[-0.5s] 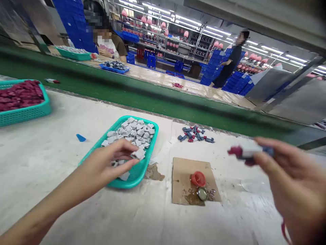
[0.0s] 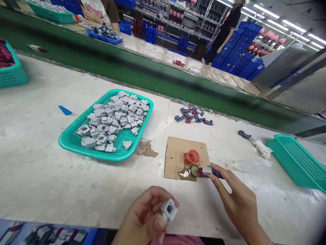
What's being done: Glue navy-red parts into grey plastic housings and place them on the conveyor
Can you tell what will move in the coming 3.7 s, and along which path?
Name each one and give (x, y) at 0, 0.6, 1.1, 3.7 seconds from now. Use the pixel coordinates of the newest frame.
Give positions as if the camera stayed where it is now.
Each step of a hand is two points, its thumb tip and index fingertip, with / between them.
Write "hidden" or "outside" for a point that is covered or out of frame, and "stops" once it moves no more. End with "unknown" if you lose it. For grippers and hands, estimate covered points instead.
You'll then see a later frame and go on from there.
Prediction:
navy-red part with grey sleeve: (209, 172) (215, 170) (207, 196) hidden
grey plastic housing: (169, 210) (176, 197) (178, 197) hidden
navy-red part with grey sleeve: (37, 48) (37, 48) (37, 48) (110, 62)
left hand: (169, 215)/(173, 201) (177, 199)/(176, 187) (185, 207)/(178, 189) (116, 146)/(128, 145)
right hand: (213, 176)/(211, 167) (216, 174)/(215, 163) (210, 204)/(213, 190) (111, 72)/(116, 73)

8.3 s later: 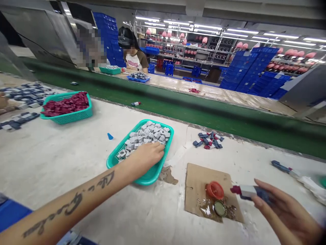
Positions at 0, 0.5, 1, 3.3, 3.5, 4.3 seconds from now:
navy-red part with grey sleeve: (135, 104) (135, 104) (135, 104) hidden (191, 103) (234, 214)

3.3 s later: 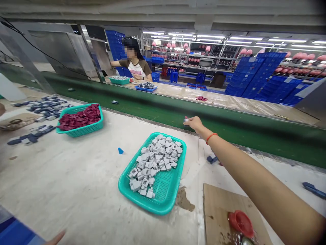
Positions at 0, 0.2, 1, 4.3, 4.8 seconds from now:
navy-red part with grey sleeve: hidden (205, 117) outside hidden hidden

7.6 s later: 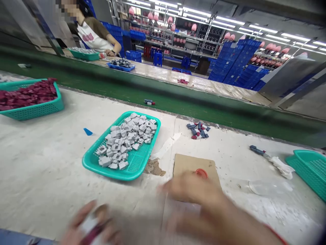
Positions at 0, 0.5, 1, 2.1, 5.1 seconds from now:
navy-red part with grey sleeve: (149, 103) (149, 103) (167, 97) (219, 197) hidden
right hand: (176, 184)/(165, 176) (161, 107)/(161, 103) (166, 96)/(168, 95) (222, 201)/(217, 191) (197, 133)/(199, 133)

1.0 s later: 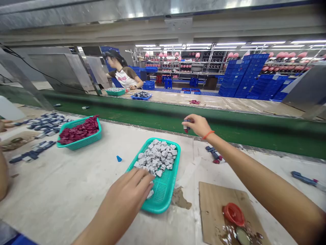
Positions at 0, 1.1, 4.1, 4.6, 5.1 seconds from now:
navy-red part with grey sleeve: (186, 126) outside hidden hidden hidden
navy-red part with grey sleeve: hidden hidden (221, 154) (240, 186) outside
right hand: (183, 122)/(185, 120) outside/(261, 238) (219, 156)/(222, 155) unknown

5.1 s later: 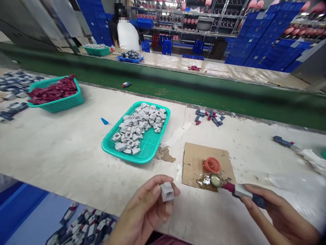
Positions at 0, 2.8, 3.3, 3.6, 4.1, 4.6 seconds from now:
navy-red part with grey sleeve: (126, 84) (126, 84) (167, 91) (171, 91) (259, 108) (234, 185)
right hand: (242, 201)/(245, 185) (180, 201)/(175, 177) (169, 97)/(168, 92) (168, 93)/(169, 91) (251, 119)/(243, 102) (233, 189)/(228, 180)

